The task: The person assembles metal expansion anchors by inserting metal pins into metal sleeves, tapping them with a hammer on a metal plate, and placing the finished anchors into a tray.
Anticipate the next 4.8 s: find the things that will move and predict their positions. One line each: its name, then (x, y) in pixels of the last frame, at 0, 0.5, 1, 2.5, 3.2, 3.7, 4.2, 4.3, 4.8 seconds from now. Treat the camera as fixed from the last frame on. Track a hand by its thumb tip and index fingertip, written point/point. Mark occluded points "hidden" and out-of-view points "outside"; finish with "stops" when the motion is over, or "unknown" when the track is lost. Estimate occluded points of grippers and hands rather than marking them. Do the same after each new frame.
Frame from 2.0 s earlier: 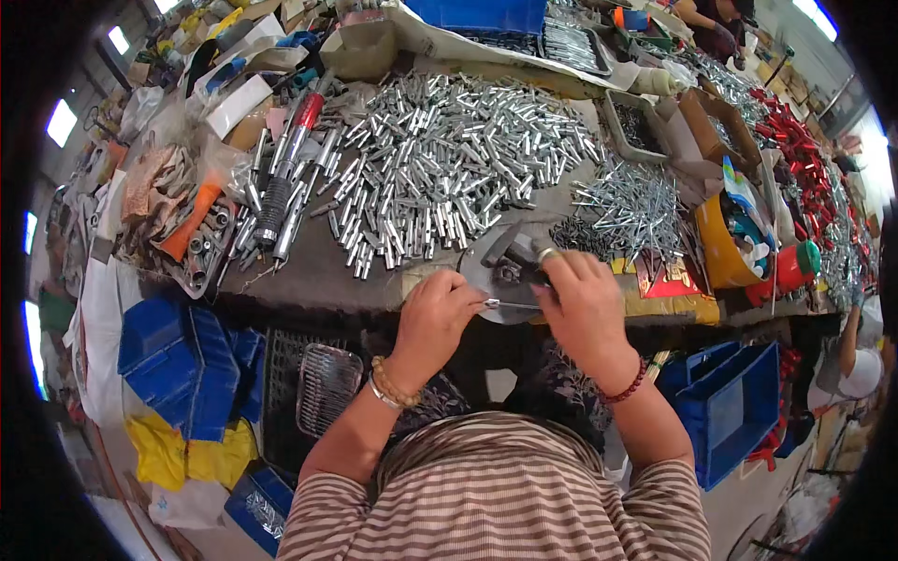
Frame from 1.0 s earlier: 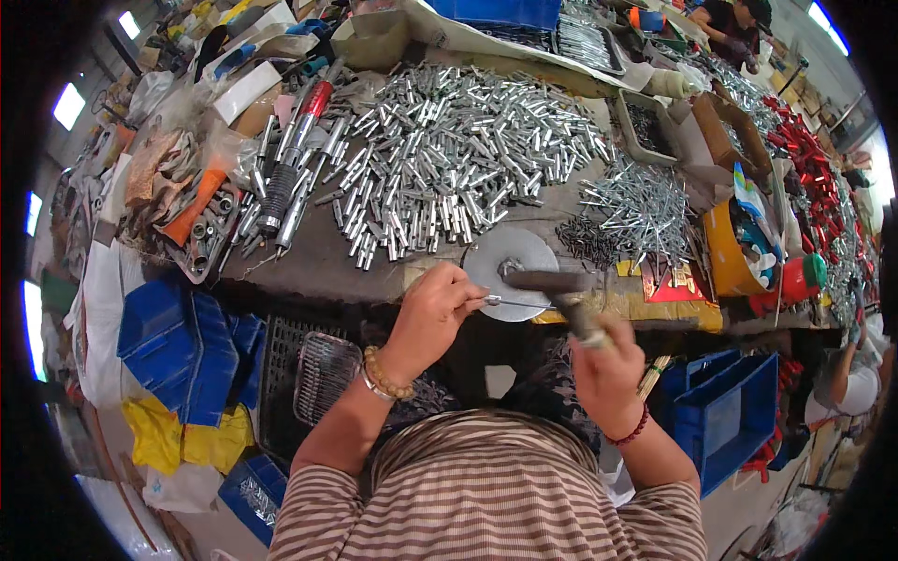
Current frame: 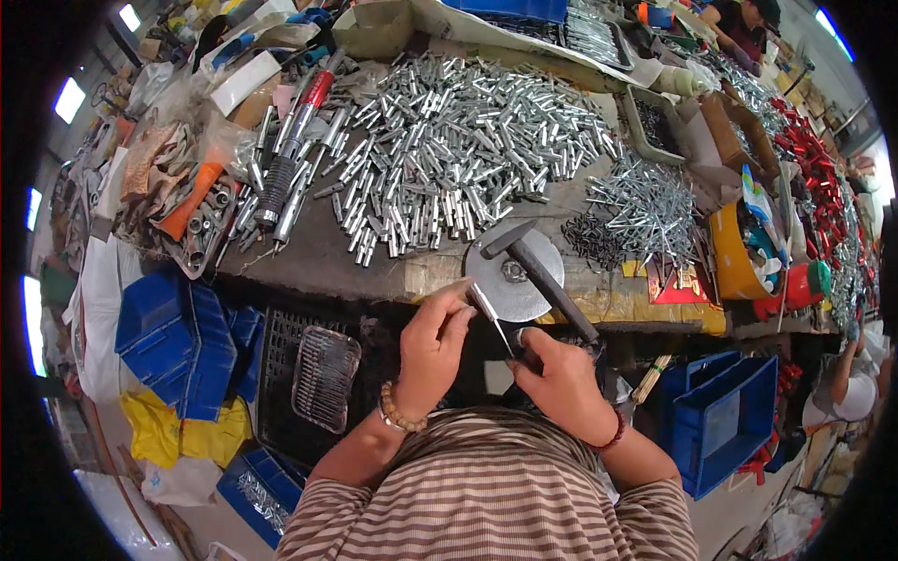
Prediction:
metal sleeve with pin: (491, 316) (473, 327) (326, 378) hidden hidden hidden hidden hidden hidden
metal sleeve: hidden hidden hidden hidden (361, 208) (488, 290) (481, 287) (483, 290) (488, 297)
thin metal pin: hidden hidden hidden hidden hidden hidden (536, 296) (534, 287) (515, 300)
left hand: (469, 314)/(470, 285) (470, 329)/(445, 289) (337, 375)/(319, 371) (285, 299)/(281, 297) (366, 212)/(365, 200) (486, 303)/(487, 290) (471, 292)/(472, 281) (473, 297)/(474, 285) (478, 302)/(478, 291)
right hand: (517, 362)/(527, 347) (485, 376)/(493, 355) (529, 332)/(528, 315) (516, 349)/(510, 337) (574, 323)/(586, 312) (641, 269)/(638, 261) (550, 307)/(549, 301) (553, 303)/(552, 296) (532, 311)/(534, 303)

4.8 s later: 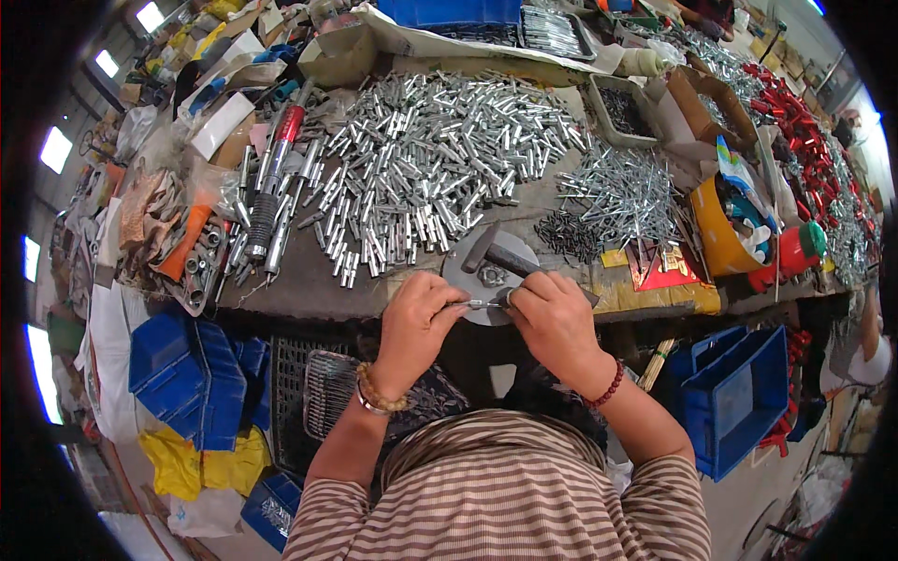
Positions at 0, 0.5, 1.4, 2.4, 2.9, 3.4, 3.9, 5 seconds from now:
hammer: (512, 262) (512, 262) (512, 262) (512, 262) (516, 287) (518, 280) (522, 270) (522, 270)
thin metal pin: (497, 304) (493, 308) (510, 308) (507, 308) (506, 307) (511, 307) (492, 331) hidden
left hand: (461, 310)/(460, 300) (462, 314)/(463, 305) (465, 315)/(462, 307) (463, 312)/(461, 306) (466, 314)/(458, 305) (464, 314)/(458, 305) (451, 309)/(447, 283) (345, 394)/(330, 391)
right hand: (515, 313)/(515, 304) (503, 313)/(503, 303) (545, 267)/(554, 256) (494, 316)/(489, 303) (548, 321)/(543, 300) (548, 311)/(540, 291) (508, 354)/(518, 339) (482, 388)/(478, 374)

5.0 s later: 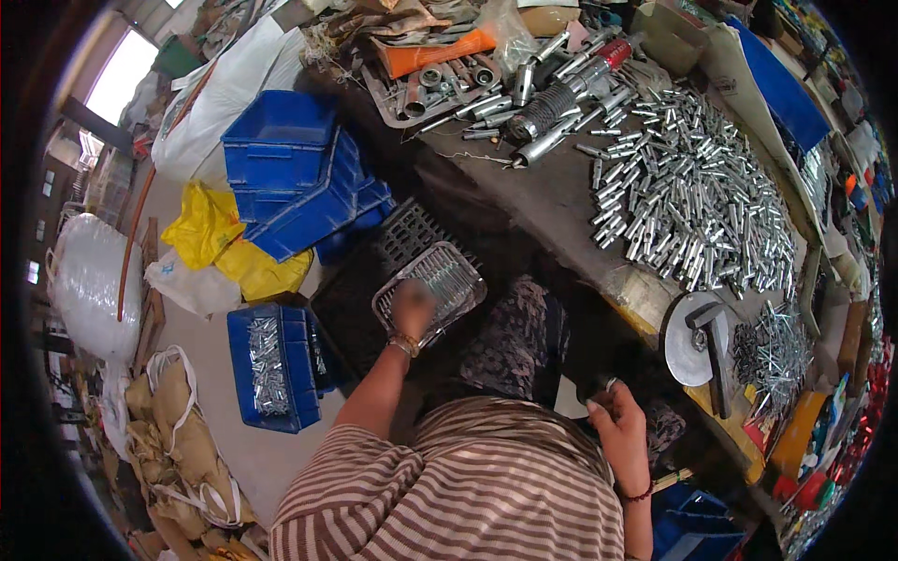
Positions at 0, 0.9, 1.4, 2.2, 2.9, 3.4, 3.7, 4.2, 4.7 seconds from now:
metal sleeve: hidden hidden (584, 226) (641, 316) (654, 327) (659, 336) (659, 341) stops
thin metal pin: hidden hidden hidden hidden (743, 387) (674, 356) (674, 358) (669, 355) (666, 354)
left hand: (432, 297)/(419, 283) (466, 214)/(459, 205) (589, 241)/(583, 224) (637, 322)/(638, 309) (654, 334)/(654, 321) (653, 339)/(658, 328) stops
right hand: (592, 405)/(596, 391) (584, 403)/(595, 388) (597, 412)/(613, 391) (759, 389)/(761, 386) (737, 396)/(746, 394) (672, 376)/(686, 372) (672, 372)/(685, 369) (670, 369)/(683, 365) (671, 372)/(676, 361)

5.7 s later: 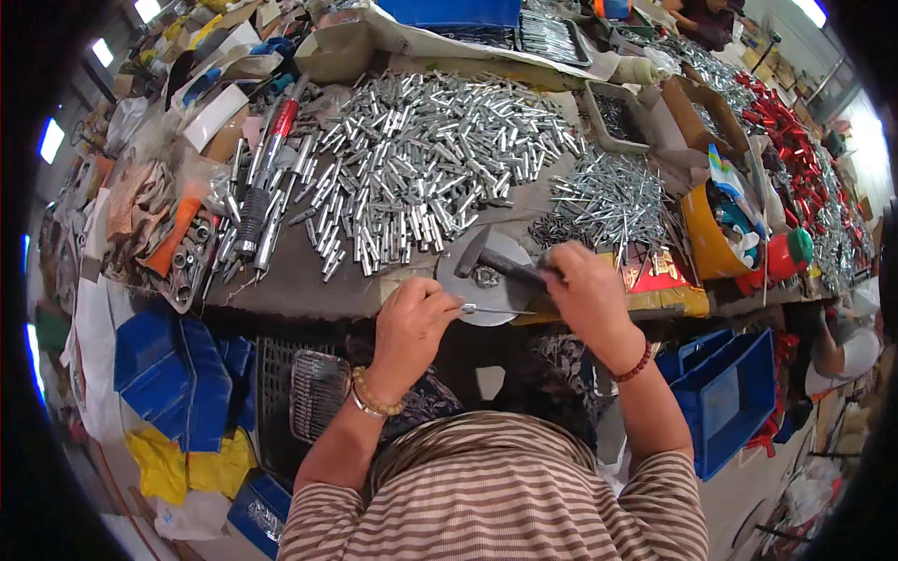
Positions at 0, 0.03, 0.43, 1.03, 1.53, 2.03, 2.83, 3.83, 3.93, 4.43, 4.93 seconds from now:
hammer: (514, 268) (514, 268) (514, 268) (514, 268) (517, 277) (522, 315) (512, 272) stops
thin metal pin: (505, 311) (506, 310) (505, 310) (503, 310) (501, 310) (492, 306) (483, 338) hidden hidden hidden hidden
left hand: (454, 314)/(453, 305) (454, 314)/(453, 305) (451, 312)/(452, 305) (451, 309)/(448, 300) (456, 314)/(455, 304) (454, 313)/(452, 303) (447, 321)/(444, 291) (328, 408)/(314, 407) (333, 402)/(319, 402) (298, 410)/(293, 412) (334, 286)/(322, 274)
right hand: (543, 276)/(549, 265) (534, 282)/(539, 269) (480, 302)/(475, 274) (468, 317)/(451, 297) (542, 305)/(539, 278) (540, 342)/(526, 330) (497, 362)/(506, 345) (482, 383)/(476, 363) (482, 384)/(476, 365) (469, 392)/(469, 377) (463, 391)/(465, 365)

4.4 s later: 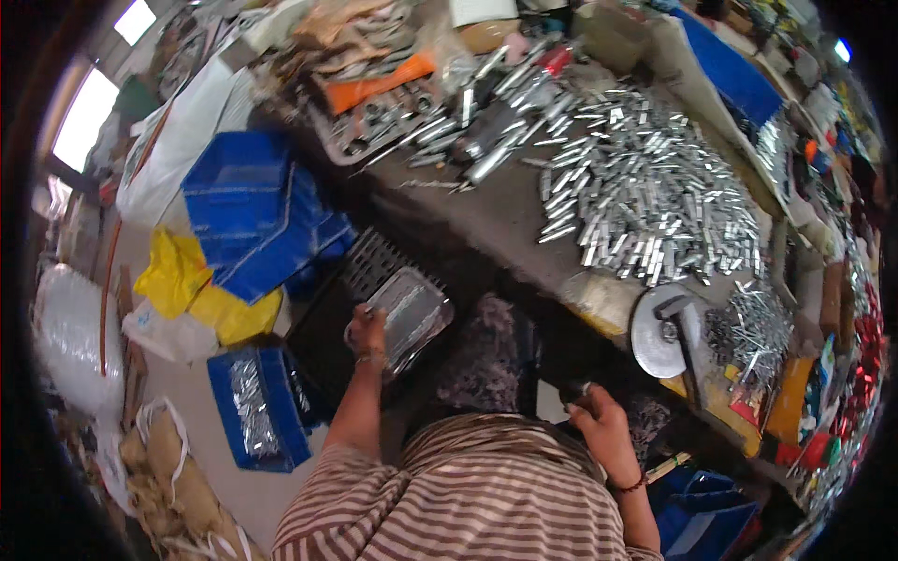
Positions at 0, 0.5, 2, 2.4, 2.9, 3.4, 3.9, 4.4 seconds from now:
left hand: (375, 308)/(368, 306) (546, 249)/(546, 232) (628, 349)/(634, 336) (623, 346)/(627, 339) stops
right hand: (569, 409)/(575, 396) (570, 406)/(583, 385) (658, 377)/(664, 373) (655, 378)/(656, 370) (709, 383)/(715, 378) (706, 369)/(713, 363) (652, 361)/(658, 352) (660, 367)/(666, 351)

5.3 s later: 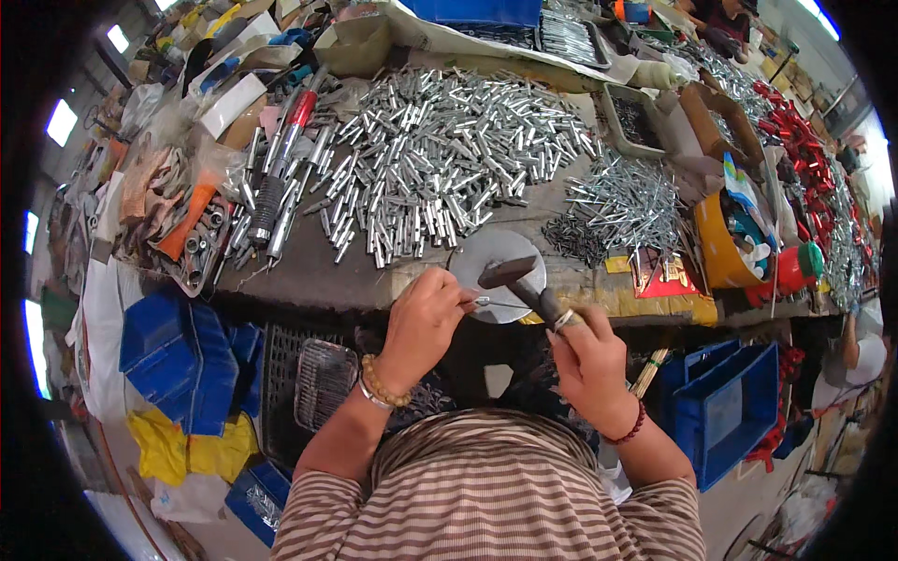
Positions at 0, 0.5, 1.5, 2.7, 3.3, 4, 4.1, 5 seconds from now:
hammer: (535, 299) (517, 281) (522, 289) stops
metal sleeve: (480, 300) (473, 306) (361, 329) hidden hidden hidden hidden hidden
thin metal pin: (509, 304) (500, 316) (383, 358) hidden hidden hidden hidden hidden
left hand: (467, 308)/(464, 300) (461, 311)/(465, 294) (373, 344)/(349, 326) (346, 286)/(327, 277) (416, 243)/(390, 220) (407, 233)/(398, 230) (409, 233)/(401, 231) (394, 251)/(392, 237)
right hand: (556, 341)/(553, 323) (527, 336)/(527, 328) (485, 377)/(483, 358) (472, 377)/(471, 368) (507, 356)/(503, 337) (477, 346)/(472, 332) (471, 340)/(466, 326) (479, 361)/(479, 348)

